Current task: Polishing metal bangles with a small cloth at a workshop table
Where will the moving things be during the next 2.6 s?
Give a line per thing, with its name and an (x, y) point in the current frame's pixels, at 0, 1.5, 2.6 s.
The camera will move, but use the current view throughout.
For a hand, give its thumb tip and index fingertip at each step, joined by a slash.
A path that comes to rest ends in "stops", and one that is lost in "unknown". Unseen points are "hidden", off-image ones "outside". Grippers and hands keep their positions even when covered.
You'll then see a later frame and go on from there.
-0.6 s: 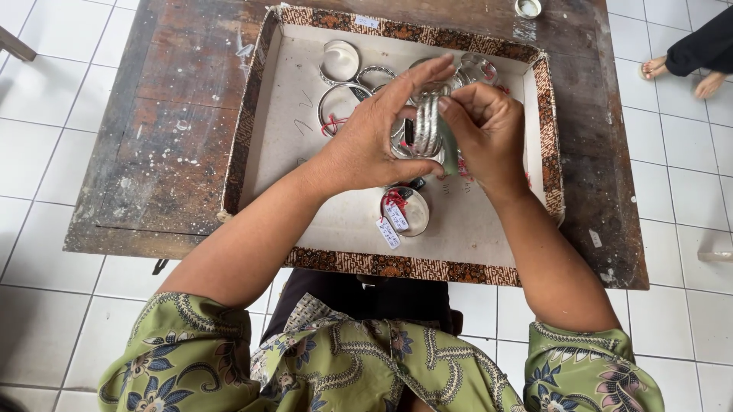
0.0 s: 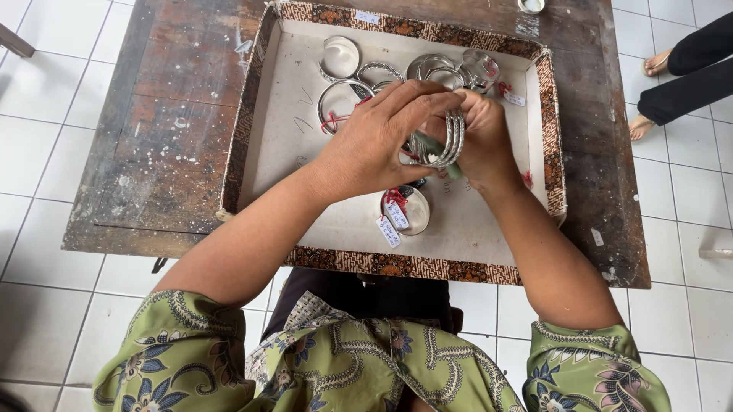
silver multi-band bangle: (447, 137) (443, 122) (430, 121)
small green polishing cloth: (441, 156) (432, 116) (450, 158)
left hand: (442, 161)/(458, 99) (456, 153)/(445, 128) (450, 162)/(454, 81)
right hand: (422, 121)/(432, 110) (435, 104)/(462, 111) (424, 121)/(424, 105)

